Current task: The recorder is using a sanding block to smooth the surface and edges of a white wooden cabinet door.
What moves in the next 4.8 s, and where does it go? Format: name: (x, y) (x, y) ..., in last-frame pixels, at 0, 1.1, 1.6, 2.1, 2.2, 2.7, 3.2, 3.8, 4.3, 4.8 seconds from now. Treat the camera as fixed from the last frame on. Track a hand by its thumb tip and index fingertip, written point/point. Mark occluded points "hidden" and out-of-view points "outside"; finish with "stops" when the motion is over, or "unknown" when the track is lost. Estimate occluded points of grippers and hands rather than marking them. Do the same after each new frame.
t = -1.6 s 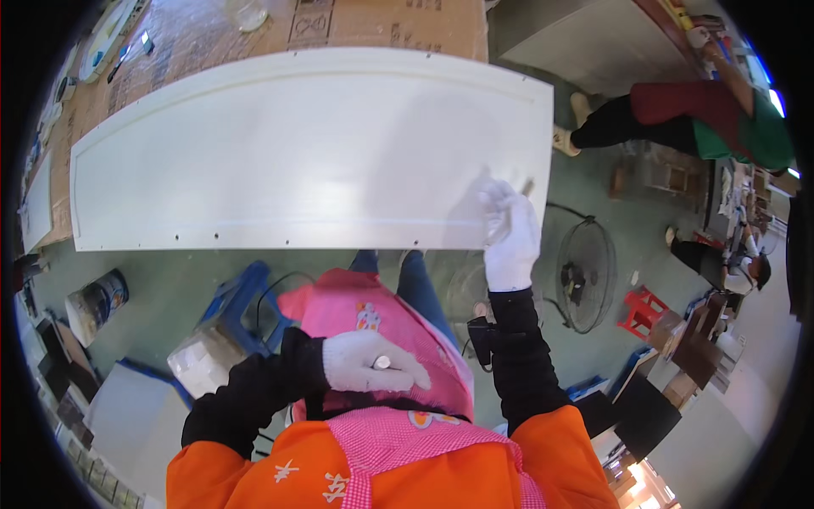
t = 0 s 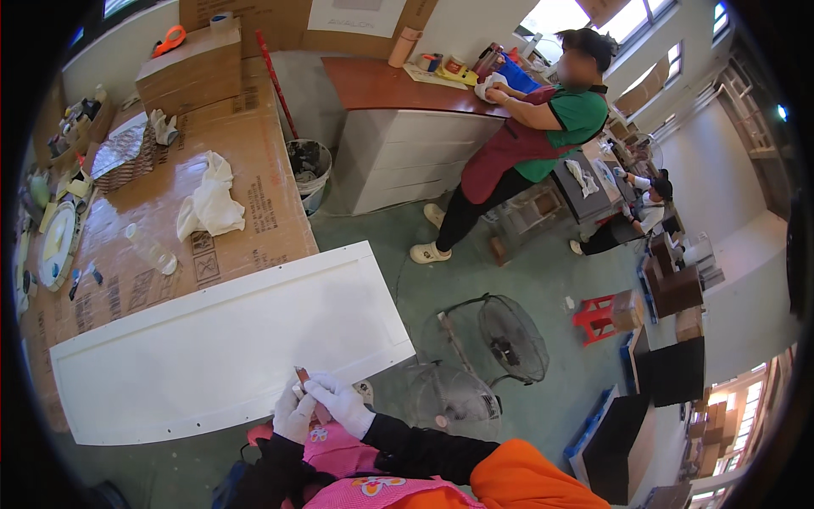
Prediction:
thin metal scraper blade: (303, 378) (267, 392) (276, 396) (270, 378) (260, 372) (296, 369) (329, 377) (310, 377) (283, 373) (285, 366)
left hand: (311, 393)/(312, 382) (294, 392)/(296, 399) (301, 395)/(301, 408) (297, 374)/(306, 381) (282, 368)/(297, 370) (325, 365)/(344, 360) (349, 388)/(364, 378) (331, 384)/(348, 374) (304, 372)/(318, 364) (303, 372)/(312, 365)

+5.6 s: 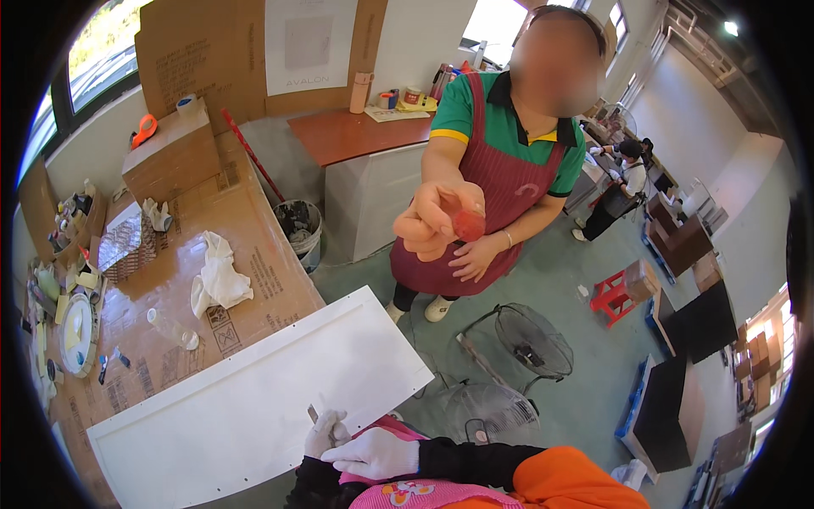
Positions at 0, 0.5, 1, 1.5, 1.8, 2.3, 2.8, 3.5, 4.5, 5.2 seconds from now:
white wooden cabinet door: (265, 405) (265, 405) (265, 405) (265, 405) (265, 405) (265, 405) (265, 405) (287, 394) (288, 389) (272, 392)
thin metal scraper blade: (314, 415) (324, 409) (337, 405) (339, 397) (329, 396) (307, 376) (351, 401) (440, 371) (464, 376) (358, 354)
small white filler stick: hidden hidden hidden hidden hidden hidden hidden (244, 357) (249, 340) (258, 343)
left hand: (328, 410)/(339, 414) (337, 404)/(355, 406) (348, 392)/(362, 396) (352, 380)/(362, 384) (344, 389)/(353, 388) (322, 375)/(337, 366) (315, 395)/(341, 395) (259, 351)/(256, 354) (255, 337)/(250, 332) (261, 340)/(256, 335)
right hand: (341, 464)/(328, 455) (353, 455)/(338, 448) (410, 348)/(395, 340) (394, 367)/(379, 354) (376, 402)/(363, 390) (344, 404)/(342, 381) (358, 420)/(357, 417) (440, 379)/(440, 373) (464, 381)/(455, 379) (354, 359)/(362, 354)

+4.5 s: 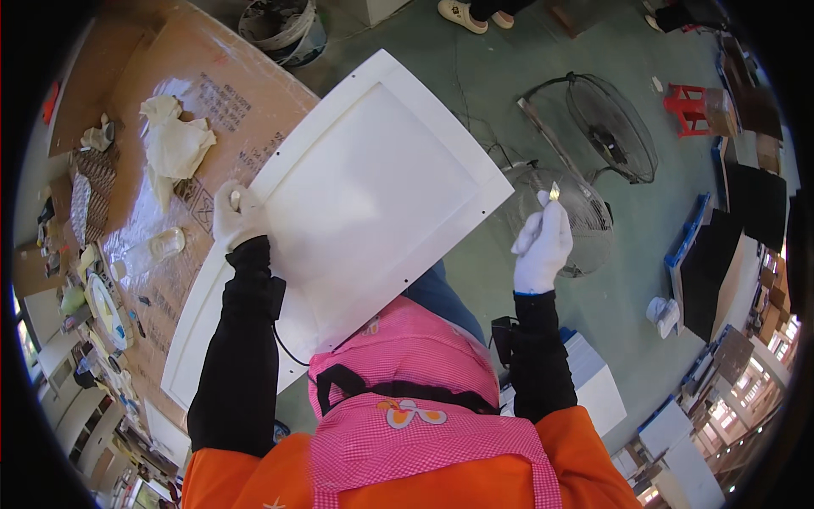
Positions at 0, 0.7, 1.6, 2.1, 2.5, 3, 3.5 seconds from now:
white wooden cabinet door: (305, 235) (282, 255) (267, 263) (265, 265) (267, 263) (275, 263) (276, 258)
thin metal scraper blade: (555, 195) (388, 166) (379, 118) (375, 93) (356, 122) hidden hidden
right hand: (556, 204)/(540, 195) (383, 176)/(394, 164) (323, 163)/(311, 141) (360, 114)/(361, 92) (365, 114)/(364, 95) (363, 140)/(354, 119) (349, 126)/(350, 101)

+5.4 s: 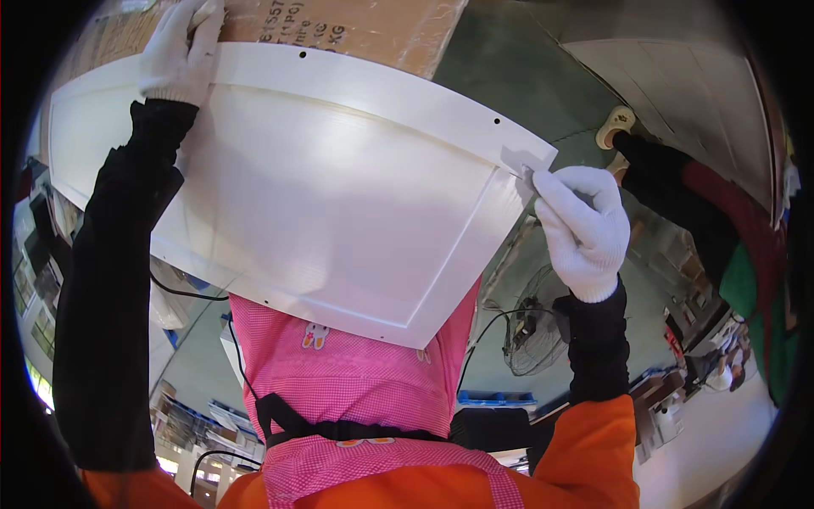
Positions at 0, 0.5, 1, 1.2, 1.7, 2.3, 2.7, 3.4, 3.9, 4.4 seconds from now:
thin metal scraper blade: (529, 178) (507, 180) (509, 183) (509, 183) (510, 183) (517, 181) (513, 184) (550, 179) (559, 156) (562, 160)
left hand: (211, 18)/(208, 5) (191, 25)/(193, 25) unknown
right hand: (539, 203)/(537, 177) (526, 207)/(520, 184) (528, 207)/(524, 185) (527, 207)/(523, 185) (530, 206)/(522, 184) (534, 209)/(531, 185) (528, 210)/(526, 187) (544, 205)/(545, 173) (510, 164)/(549, 129) (515, 158)/(543, 131)

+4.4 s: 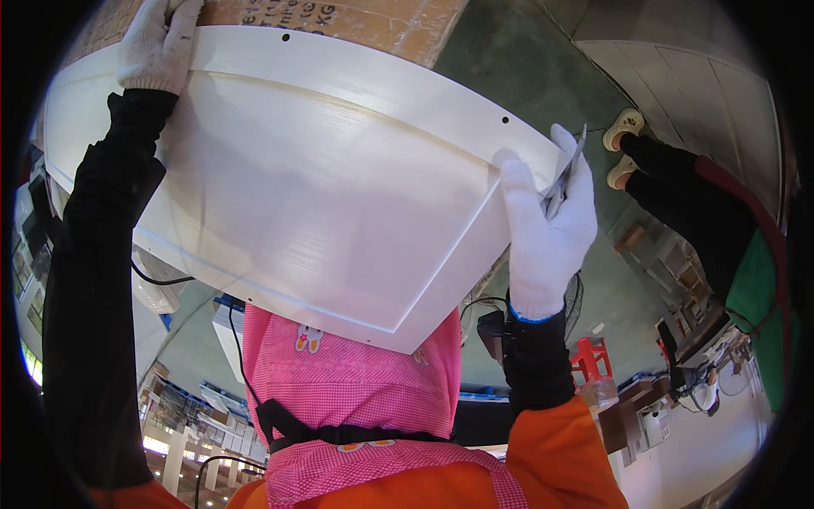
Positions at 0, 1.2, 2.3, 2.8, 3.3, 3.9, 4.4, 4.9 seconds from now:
thin metal scraper blade: (571, 165) (514, 183) (518, 184) (516, 183) (521, 184) (579, 233) (510, 161) (605, 215)
left hand: (189, 3)/outside outside (188, 4)/outside (186, 3)/outside (188, 1)/outside outside outside outside
right hand: (519, 160)/(552, 132) (522, 220)/(526, 183) (527, 232)/(529, 182) (530, 230)/(525, 182) (532, 231)/(528, 187) (552, 231)/(571, 183) (532, 215)/(528, 163) (574, 214)/(563, 179)

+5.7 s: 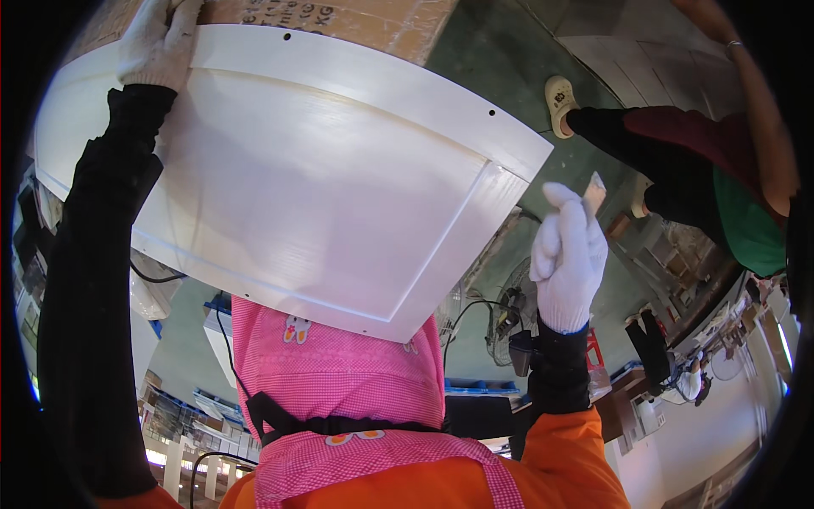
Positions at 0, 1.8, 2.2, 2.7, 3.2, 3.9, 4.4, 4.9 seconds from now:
white wooden cabinet door: (220, 169) (168, 126) (194, 126) (189, 131) stops
thin metal scraper blade: (594, 195) (330, 180) (194, 106) (514, 115) (519, 134) (323, 49) (287, 38) (376, 56)
right hand: (585, 204)/(543, 192) (268, 209)/(265, 186) (193, 125)/(187, 139) (484, 110)/(517, 96) (490, 122)/(528, 107) (300, 58)/(336, 30) (271, 42)/(302, 12) (346, 45)/(386, 20)

